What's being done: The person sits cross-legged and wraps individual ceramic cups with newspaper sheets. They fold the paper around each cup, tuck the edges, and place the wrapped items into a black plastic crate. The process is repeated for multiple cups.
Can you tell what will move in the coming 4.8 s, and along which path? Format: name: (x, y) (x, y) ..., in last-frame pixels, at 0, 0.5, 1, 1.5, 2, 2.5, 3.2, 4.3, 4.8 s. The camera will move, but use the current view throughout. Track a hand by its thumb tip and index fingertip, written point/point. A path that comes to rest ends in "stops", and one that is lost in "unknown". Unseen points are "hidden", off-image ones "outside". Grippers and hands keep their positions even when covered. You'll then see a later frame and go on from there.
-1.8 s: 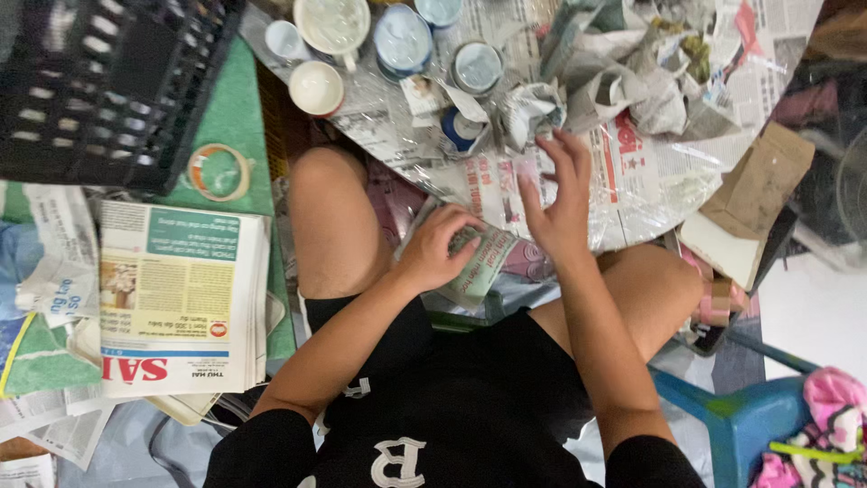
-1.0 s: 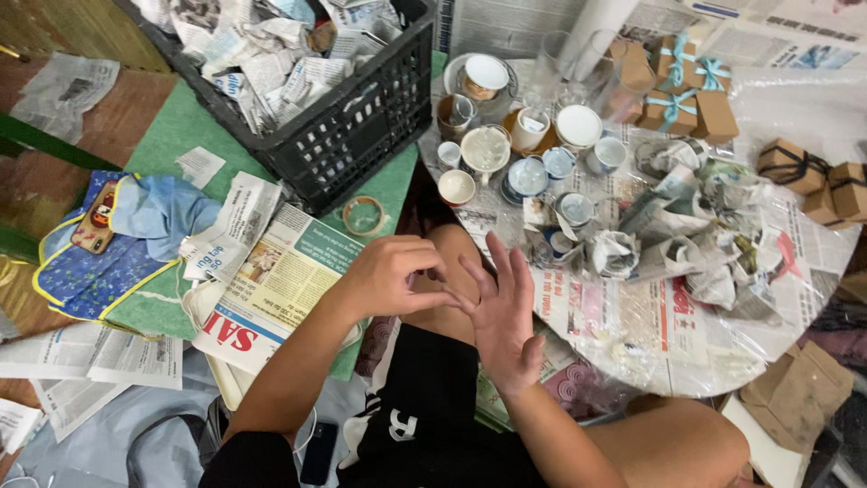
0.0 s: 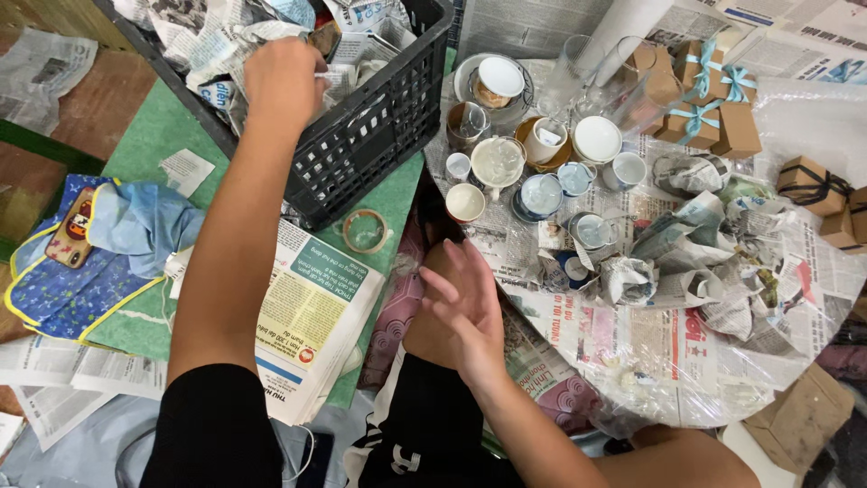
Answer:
newspaper sheet with blue lettering: (332, 79) (338, 50) (544, 327) (559, 371) (578, 395) (563, 356) (561, 357) (562, 320) (531, 360)
left hand: (328, 82)/(322, 66) (304, 24)/(301, 15) (554, 316)/(552, 297) (545, 360)/(543, 354) (578, 425)/(592, 379) (545, 336)/(544, 334) (545, 340)/(537, 321) (522, 307)/(499, 289) (522, 330)/(518, 331)
right hand: (441, 308)/(470, 242) (448, 302)/(451, 263) (545, 348)/(548, 341) (556, 391)/(585, 399) (603, 407)/(578, 389) (598, 367)/(578, 374) (603, 374)/(589, 382) (617, 366)/(633, 358) (555, 397)/(574, 403)

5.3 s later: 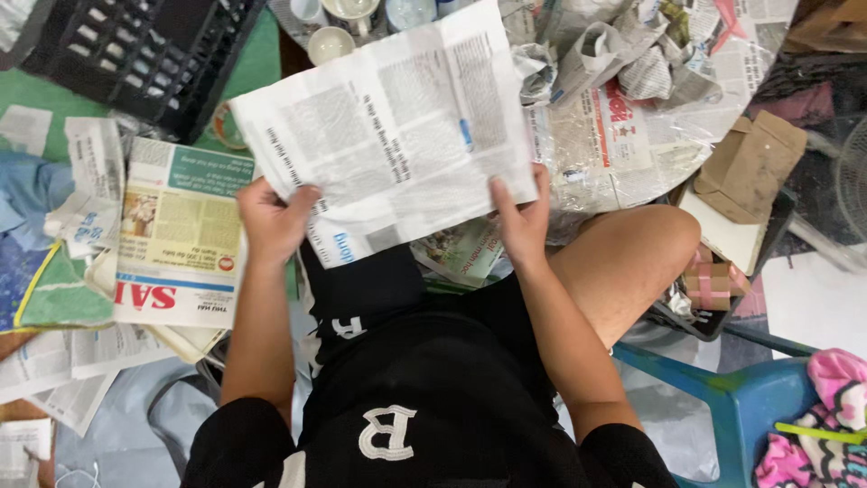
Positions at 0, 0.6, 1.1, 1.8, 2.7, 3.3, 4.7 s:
red cup with white inside: (329, 46) (329, 46) (329, 46) (327, 52) (356, 169) (340, 199) (347, 210)
newspaper sheet with blue lettering: (390, 133) (310, 210) (335, 203) (339, 200) (330, 196) (340, 205) (353, 218)
left hand: (317, 186)/(314, 179) (385, 219)/(355, 180) (398, 220)/(389, 183) (397, 212)/(387, 183) (390, 259)/(387, 232) (275, 200)/(266, 185) (352, 228)/(337, 204)
right hand: (496, 185)/(510, 178) (406, 238)/(417, 197) (392, 106)/(378, 95) (347, 89)/(339, 84) (376, 200)/(368, 186) (368, 225)/(360, 219) (377, 203)/(354, 186)

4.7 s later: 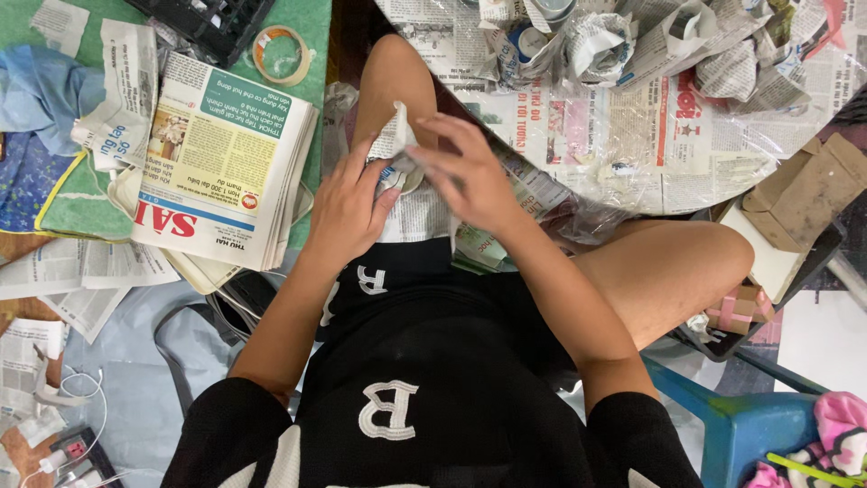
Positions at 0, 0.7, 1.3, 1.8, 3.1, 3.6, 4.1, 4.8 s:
newspaper sheet with blue lettering: (400, 183) (389, 198) (379, 189) (380, 183) (398, 176) (380, 178) (391, 172) (401, 160)
left hand: (396, 193)/(384, 165) (396, 156)/(407, 115) (378, 147)/(380, 130) (374, 152)/(377, 139) (393, 170)/(402, 133) (351, 183)/(346, 147) (363, 187)/(378, 182) (395, 201)/(391, 184)
right hand: (428, 172)/(408, 150) (391, 249)/(398, 171) (420, 216)/(396, 209) (416, 188)/(415, 176) (410, 194)/(407, 155) (419, 199)/(399, 173) (415, 190)/(397, 180) (418, 197)/(404, 177)

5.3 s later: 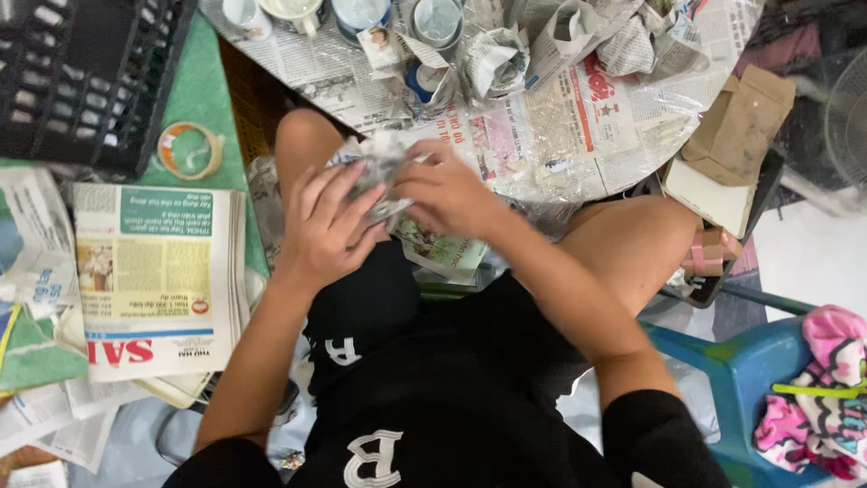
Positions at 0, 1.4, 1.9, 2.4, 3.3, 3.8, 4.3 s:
newspaper sheet with blue lettering: (375, 179) outside outside outside outside outside hidden
newspaper sheet with black-and-white photo: hidden hidden hidden hidden outside outside (397, 209)
left hand: (380, 225)/(377, 190) (503, 167)/(510, 149) (507, 177)/(524, 151) (488, 181)/(506, 161) outside outside (378, 188)/(388, 180)
right hand: (406, 213)/(397, 197) (604, 23)/outside outside unknown

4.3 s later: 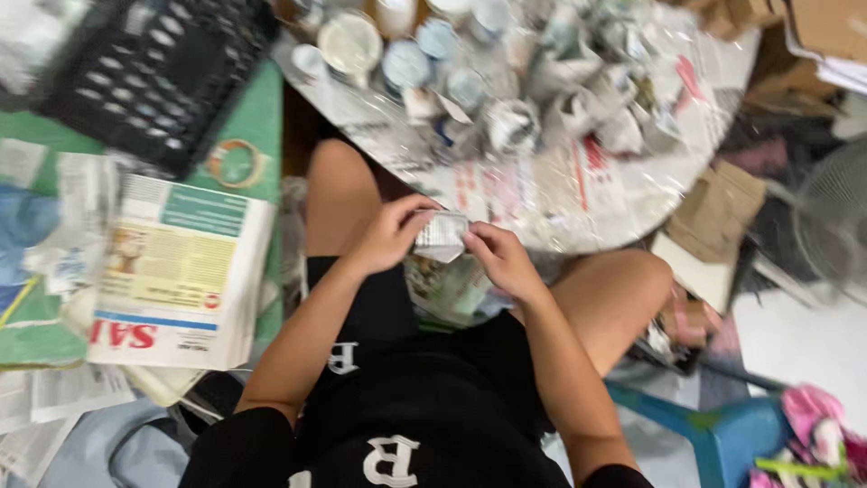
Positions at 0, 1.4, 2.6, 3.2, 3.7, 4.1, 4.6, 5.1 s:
newspaper sheet with black-and-white photo: (442, 235) (454, 217) (369, 235) (358, 240) (342, 232) (348, 249) (368, 288) (363, 286)
small clear glass: (465, 85) (465, 85) (465, 85) (465, 85) (476, 85) (504, 56) (362, 248) (357, 218)
left hand: (430, 213)/(438, 208) (423, 192)/(421, 187) (304, 231)/(277, 213) (398, 263)/(394, 244) (393, 263)/(397, 237) (393, 271)/(399, 249) (406, 303)/(412, 282) (318, 212)/(306, 196)
right hand: (462, 239)/(457, 237) (510, 204)/(497, 215) (455, 234)/(450, 231) (497, 135)/(492, 115) (478, 94)/(471, 62) (505, 65)/(505, 33) (379, 246)/(378, 222) (374, 225)/(371, 209)

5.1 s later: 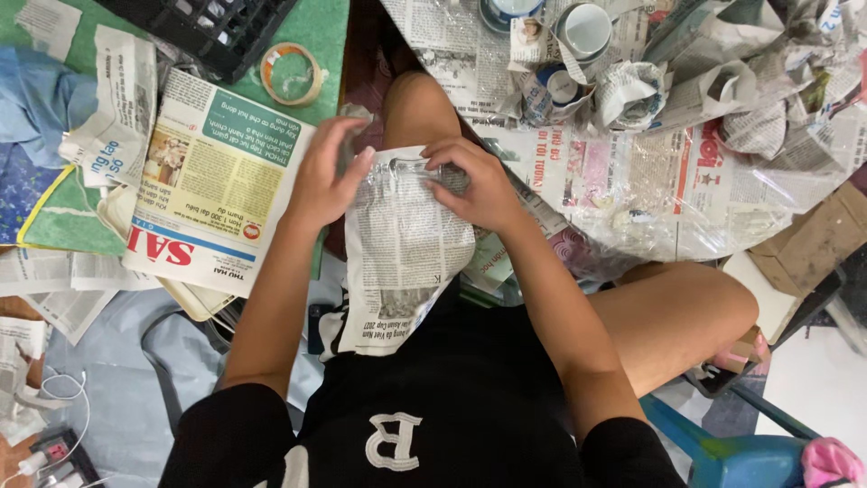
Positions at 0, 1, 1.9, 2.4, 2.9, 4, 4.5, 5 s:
newspaper sheet with black-and-white photo: (402, 251) (397, 234) (410, 242) (407, 236) (409, 227) (406, 242) (403, 255) (403, 234)
left hand: (370, 154)/(360, 129) (402, 183)/(387, 164) (394, 197)/(387, 180) (393, 203)/(386, 192) (391, 195)/(394, 153) (387, 218)/(399, 201) (386, 242)/(401, 225) (380, 233)/(391, 215)
right hand: (430, 185)/(433, 167) (436, 189)/(447, 140) (440, 193)/(442, 170) (449, 198)/(442, 163) (456, 206)/(433, 175) (450, 231)/(436, 212) (435, 248)/(434, 219) (432, 247)/(427, 226)

